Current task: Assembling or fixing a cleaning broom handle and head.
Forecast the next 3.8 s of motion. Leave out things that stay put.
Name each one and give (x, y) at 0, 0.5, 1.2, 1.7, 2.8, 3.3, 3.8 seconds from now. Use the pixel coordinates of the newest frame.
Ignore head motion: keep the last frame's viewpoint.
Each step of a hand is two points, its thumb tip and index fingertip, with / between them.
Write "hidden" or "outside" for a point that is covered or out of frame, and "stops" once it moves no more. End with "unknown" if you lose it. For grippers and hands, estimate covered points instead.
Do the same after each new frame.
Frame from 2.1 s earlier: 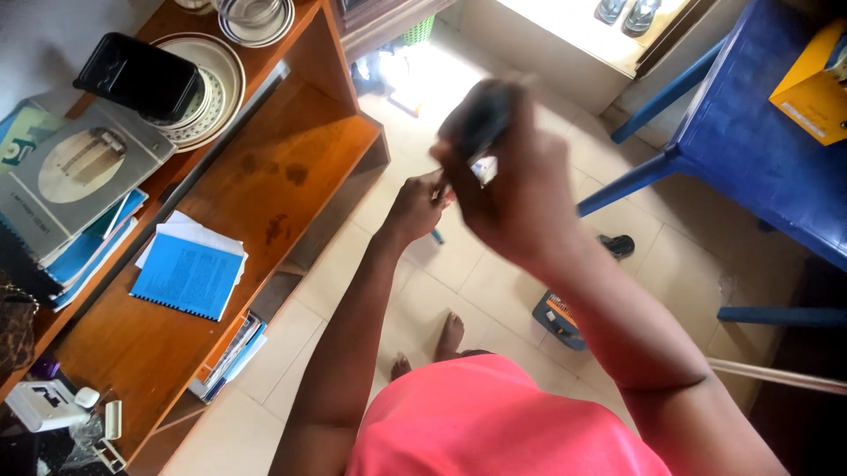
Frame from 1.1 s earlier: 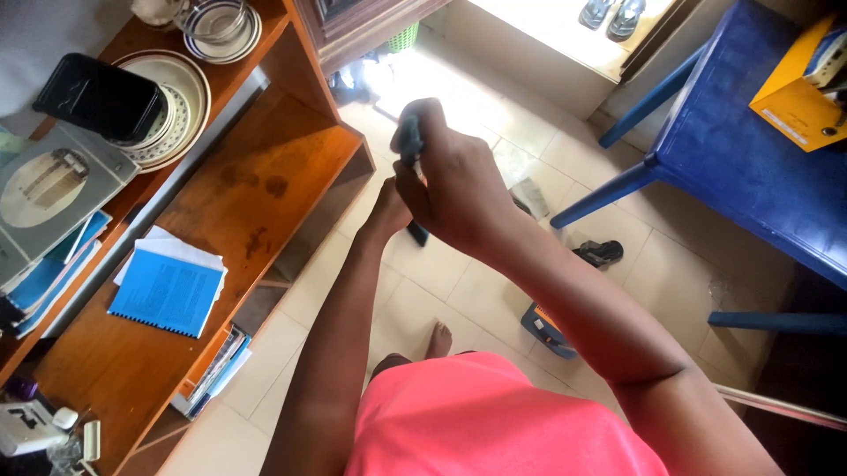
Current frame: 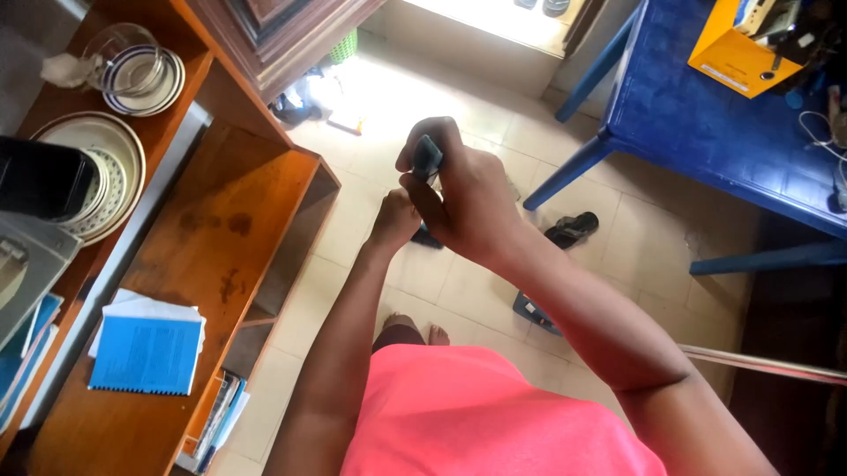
broom with metal pole and teal grip: (423, 178) (480, 174) (546, 176) (566, 158) (557, 160) (550, 174) (497, 172)
left hand: (428, 199)/(428, 204) (478, 200)/(469, 188) (521, 197)/(525, 193) (535, 167)/(533, 168) (530, 180)/(526, 179) (513, 198)/(513, 199) (475, 202)/(483, 203)
right hand: (410, 178)/(416, 141) (533, 86)/(596, 29) (591, 143)/(627, 118) (618, 150)/(661, 128) (596, 146)/(635, 122) (654, 79)/(737, 31) (533, 102)/(576, 58)

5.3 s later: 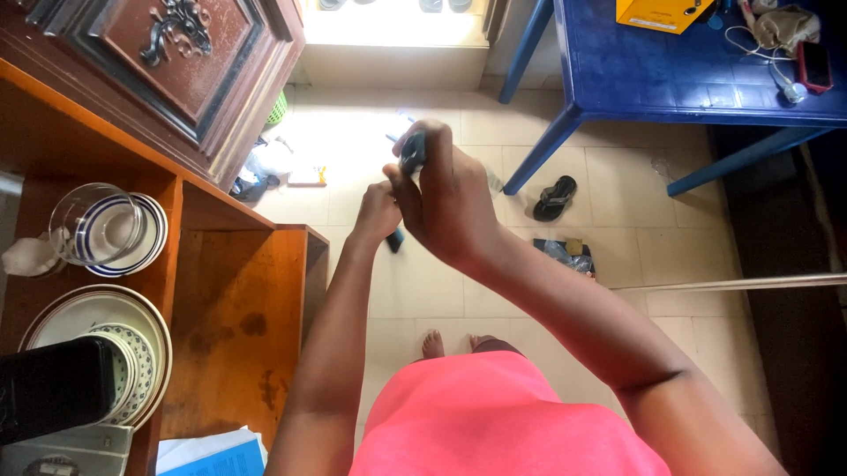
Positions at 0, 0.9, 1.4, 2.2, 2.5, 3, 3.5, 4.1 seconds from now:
broom with metal pole and teal grip: (405, 172) (451, 198) (472, 194) (517, 217) (518, 205) (544, 219) (618, 250) (693, 248)
left hand: (398, 192)/(400, 201) (443, 223)/(445, 217) (455, 197)/(460, 201) (494, 233)/(488, 227) (491, 203)/(489, 200) (540, 224)/(547, 214) (601, 253)/(615, 243) (677, 253)/(691, 239)
right hand: (389, 164)/(415, 137) (464, 135)/(490, 100) (489, 211)/(500, 183) (575, 168)/(610, 123) (579, 208)/(606, 173) (628, 275)/(668, 240) (730, 300)/(751, 280) (757, 288)/(810, 277)

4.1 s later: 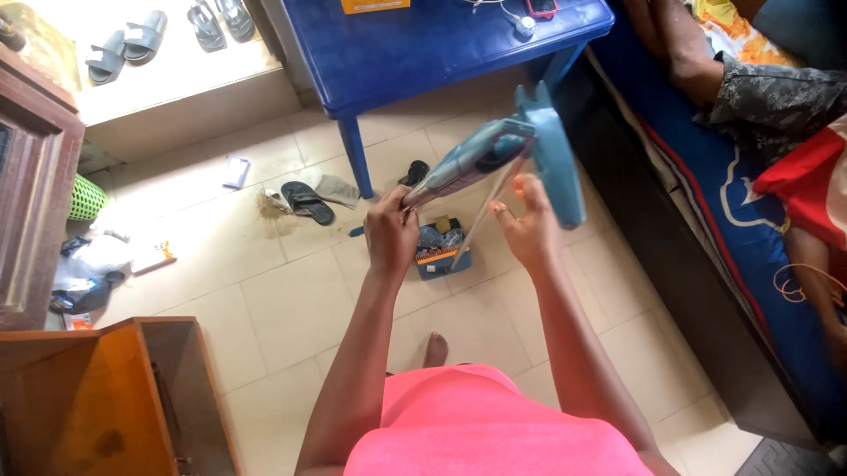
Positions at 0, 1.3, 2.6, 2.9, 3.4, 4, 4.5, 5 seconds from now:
broom with metal pole and teal grip: (417, 197) (218, 230) outside outside outside outside outside (158, 237)
blue long-handled dustpan: (442, 249) (331, 266) (103, 229) (91, 207) (96, 213) (191, 225) stops
left hand: (410, 207)/(410, 191) (220, 237)/(220, 224) outside outside outside (17, 233)/(0, 223) (102, 244)/(86, 238) (236, 245)/(234, 239)
right hand: (489, 206)/(520, 179) (334, 205)/(329, 198) outside outside outside outside outside (0, 209)/outside

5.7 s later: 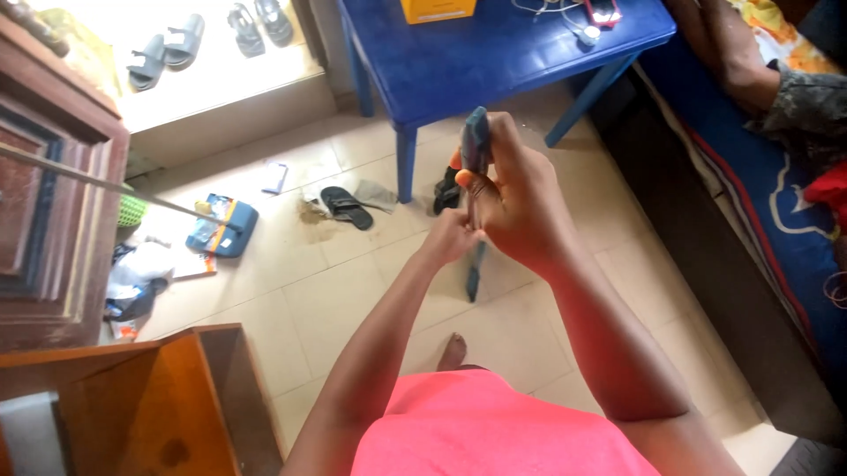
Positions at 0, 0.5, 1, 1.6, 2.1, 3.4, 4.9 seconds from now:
broom with metal pole and teal grip: (474, 209) (467, 186) (521, 167) (497, 176) (531, 172) (501, 139) (490, 116)
left hand: (482, 235)/(480, 231) (447, 205)/(453, 200) (495, 192)/(503, 185) (471, 200)/(474, 197) (498, 197)/(496, 192) (475, 180)/(475, 181) (456, 176)/(450, 164)
right hand: (470, 177)/(470, 147) (504, 150)/(523, 125) (605, 100)/(643, 50) (551, 132)/(575, 107) (621, 115)/(658, 81) (552, 63)/(577, 31) outside

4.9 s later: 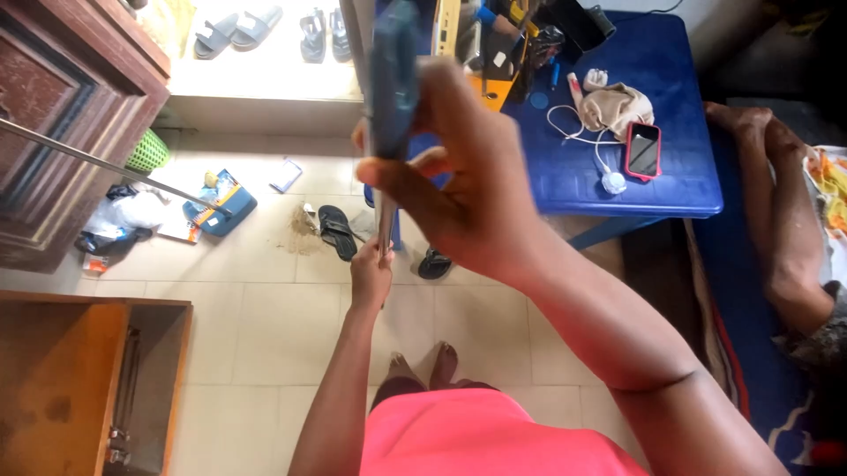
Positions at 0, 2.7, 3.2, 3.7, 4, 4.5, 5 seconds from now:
broom with metal pole and teal grip: (385, 231) hidden hidden hidden (247, 309) (215, 337) outside
black flip-flop: (435, 262) (433, 263) (419, 271) (413, 273) (414, 289) (425, 298) (372, 327)
right hand: (368, 169)/(390, 109) (429, 285)/(434, 270) (426, 270)/(428, 270) (420, 280)/(419, 278) (421, 299)/(424, 300) (433, 302)/(428, 297) (396, 327)/(379, 317)

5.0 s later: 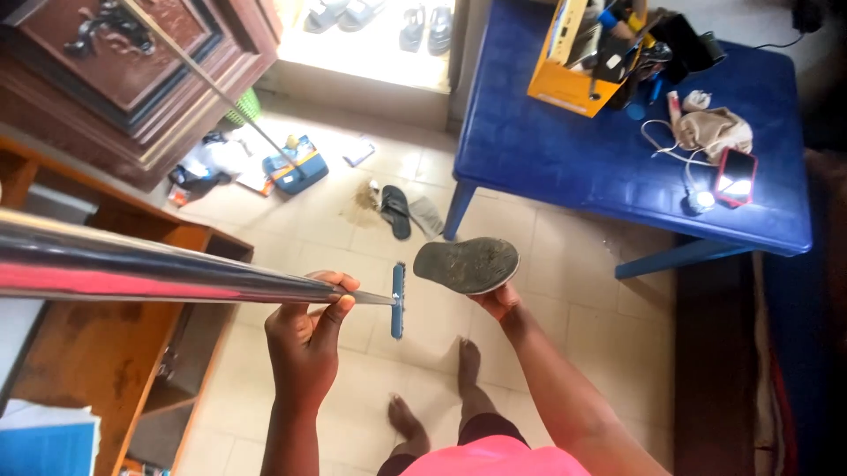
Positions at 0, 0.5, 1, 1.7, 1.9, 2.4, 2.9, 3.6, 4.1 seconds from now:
broom with metal pole and teal grip: (285, 288) (174, 356) (185, 327) (263, 147) (272, 128) (311, 144) (383, 211) (487, 388) (540, 399)
black flip-flop: (466, 264) (416, 275) (402, 273) (369, 167) (382, 187) stops
left hand: (349, 296)/(343, 291) (249, 353)/(241, 344) (256, 329)/(249, 324) (286, 173)/(279, 157) (292, 150)/(286, 140) (323, 165)/(319, 157) (406, 236)/(409, 227) (499, 386)/(503, 376) (516, 379)/(519, 378)
right hand: (488, 269)/(469, 260) (423, 297)/(419, 280) (409, 284)/(406, 280) (371, 168)/(376, 165) (357, 155)/(361, 150) (347, 114)/(345, 106) (312, 145)/(350, 97) (472, 402)/(523, 386) (627, 450)/(690, 468)

